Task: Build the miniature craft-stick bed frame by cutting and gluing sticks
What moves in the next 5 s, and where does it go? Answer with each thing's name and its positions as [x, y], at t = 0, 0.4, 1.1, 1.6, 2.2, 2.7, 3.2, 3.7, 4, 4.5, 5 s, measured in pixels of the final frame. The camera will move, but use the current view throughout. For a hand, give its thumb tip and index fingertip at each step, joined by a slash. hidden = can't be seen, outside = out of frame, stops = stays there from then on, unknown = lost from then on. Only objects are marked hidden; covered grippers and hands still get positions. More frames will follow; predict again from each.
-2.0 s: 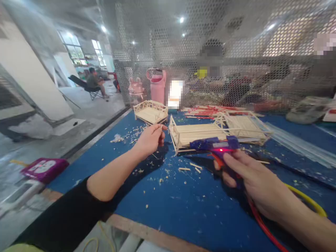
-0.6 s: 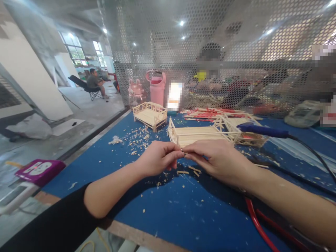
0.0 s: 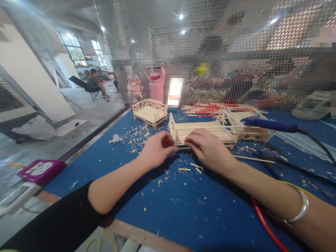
short wooden stick: [182, 146] [182, 147] [182, 146] [182, 146] [181, 144] [185, 148] [211, 157] [248, 170] [211, 163] [201, 149] [188, 143]
left hand: [177, 149]/[172, 144] [178, 149]/[175, 144] [180, 153]/[177, 137] [179, 152]/[176, 138] [180, 152]/[176, 137] [183, 157]/[180, 141] [186, 162]/[181, 156] [174, 144]/[174, 145] [175, 141]/[171, 142] [176, 143]/[174, 145] [179, 152]/[178, 156]
right hand: [187, 141]/[185, 146] [184, 141]/[182, 145] [186, 142]/[183, 146] [185, 142]/[183, 146] [186, 143]/[182, 145] [190, 148]/[186, 148] unknown

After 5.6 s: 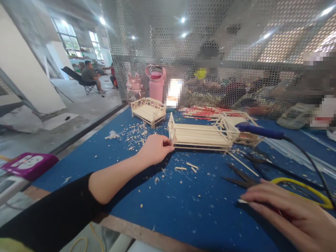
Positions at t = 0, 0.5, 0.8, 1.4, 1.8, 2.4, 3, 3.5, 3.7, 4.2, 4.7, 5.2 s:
short wooden stick: [243, 202] [230, 162] [186, 146] [182, 145] [182, 145] [183, 142] [184, 142] [188, 140] [188, 141] [189, 142] hidden hidden
left hand: [174, 148]/[172, 150] [179, 157]/[176, 159] [178, 156]/[172, 155] [180, 152]/[176, 148] [179, 150]/[177, 148] [179, 150]/[176, 148] [180, 146]/[179, 144] [184, 138]/[194, 116] [180, 142]/[200, 120] stops
right hand: [253, 206]/[242, 205] [237, 162]/[229, 161] [193, 144]/[185, 145] [188, 144]/[181, 145] [189, 144]/[182, 145] [190, 144]/[182, 141] [192, 145]/[186, 141] [192, 146]/[194, 148] [194, 147]/[194, 148] [197, 147]/[192, 146] [197, 171]/[198, 177] [195, 169]/[197, 177]

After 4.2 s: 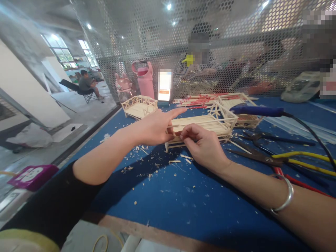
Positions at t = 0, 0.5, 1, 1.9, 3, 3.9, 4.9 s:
short wooden stick: [188, 161] [188, 161] [185, 162] [178, 138] [177, 137] [177, 137] [173, 141]
left hand: [172, 137]/[188, 111] [172, 137]/[187, 111] [171, 137]/[187, 112] [173, 137]/[187, 115] [173, 138]/[188, 110] [176, 138]/[186, 112] [168, 144]/[164, 140]
right hand: [187, 139]/[181, 139] [191, 164]/[192, 169] [188, 162]/[191, 169] [181, 138]/[180, 142] [180, 138]/[176, 140] [180, 138]/[177, 142] [177, 139]/[176, 142]

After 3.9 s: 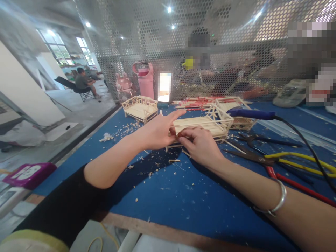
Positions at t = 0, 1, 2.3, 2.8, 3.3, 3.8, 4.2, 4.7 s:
blue hot glue gun: [251, 114] [251, 114] [251, 114] [240, 111] [235, 119] [227, 133] [217, 133] [212, 133]
short wooden stick: [177, 137] [173, 140] [218, 167] [205, 162] [207, 161] [190, 165] [179, 167] [178, 166]
left hand: [177, 138]/[186, 113] [168, 143]/[165, 139] [227, 170]/[221, 184] [209, 159]/[202, 172] [212, 163]/[206, 165] [195, 174]/[190, 190] [177, 172]/[183, 167] [173, 142]/[172, 110]
right hand: [179, 138]/[177, 142] [177, 139]/[176, 142] [217, 170]/[213, 176] [241, 108]/[242, 110] unknown

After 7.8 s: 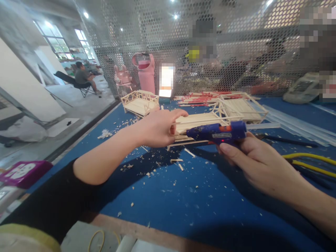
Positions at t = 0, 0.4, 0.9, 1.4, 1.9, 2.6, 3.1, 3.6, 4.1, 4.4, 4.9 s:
blue hot glue gun: [220, 132] [220, 132] [220, 133] [220, 133] [219, 134] [253, 107] [251, 107] [260, 110] stops
short wooden stick: [181, 167] [181, 167] [181, 167] [181, 167] [181, 167] [181, 167] [181, 167] [179, 167] [185, 166] [183, 163] [180, 134]
left hand: [173, 135]/[188, 119] [174, 134]/[187, 119] [173, 135]/[187, 120] [173, 135]/[187, 119] [174, 135]/[187, 119] [174, 134]/[187, 119] [180, 135]/[187, 119] [172, 134]/[186, 119] [176, 135]/[187, 120] [176, 135]/[187, 121] [173, 136]/[186, 120]
right hand: [219, 143]/[231, 158] [219, 143]/[232, 159] [222, 144]/[231, 160] [220, 143]/[231, 158] [222, 146]/[231, 162] [259, 111]/[250, 102] [258, 111]/[249, 92] [180, 164]/[185, 172] [193, 169]/[190, 178] [188, 165]/[180, 169] [188, 133]/[182, 134]

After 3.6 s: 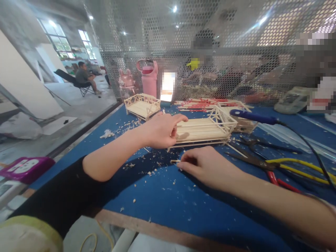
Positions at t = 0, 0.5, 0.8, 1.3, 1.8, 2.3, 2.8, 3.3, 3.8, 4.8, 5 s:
short wooden stick: [180, 167] [184, 167] [183, 163] [181, 136] [180, 137] [180, 138] [180, 140] [180, 138] [180, 136] [178, 132] [177, 132]
left hand: [174, 136]/[187, 123] [177, 137]/[188, 123] [177, 137]/[187, 124] [174, 138]/[187, 124] [173, 137]/[187, 120] [173, 137]/[187, 118] [174, 137]/[187, 119] [172, 136]/[186, 116] [171, 144]/[166, 138] [166, 139]/[177, 115] [173, 146]/[179, 121]
right hand: [180, 164]/[185, 172] [192, 170]/[189, 177] [187, 165]/[180, 168] [188, 136]/[183, 136] [186, 136]/[184, 138] [187, 137]/[184, 139] [184, 140]/[181, 140] [182, 138]/[180, 142] [184, 136]/[180, 138] [183, 132]/[177, 139] [182, 134]/[176, 137]

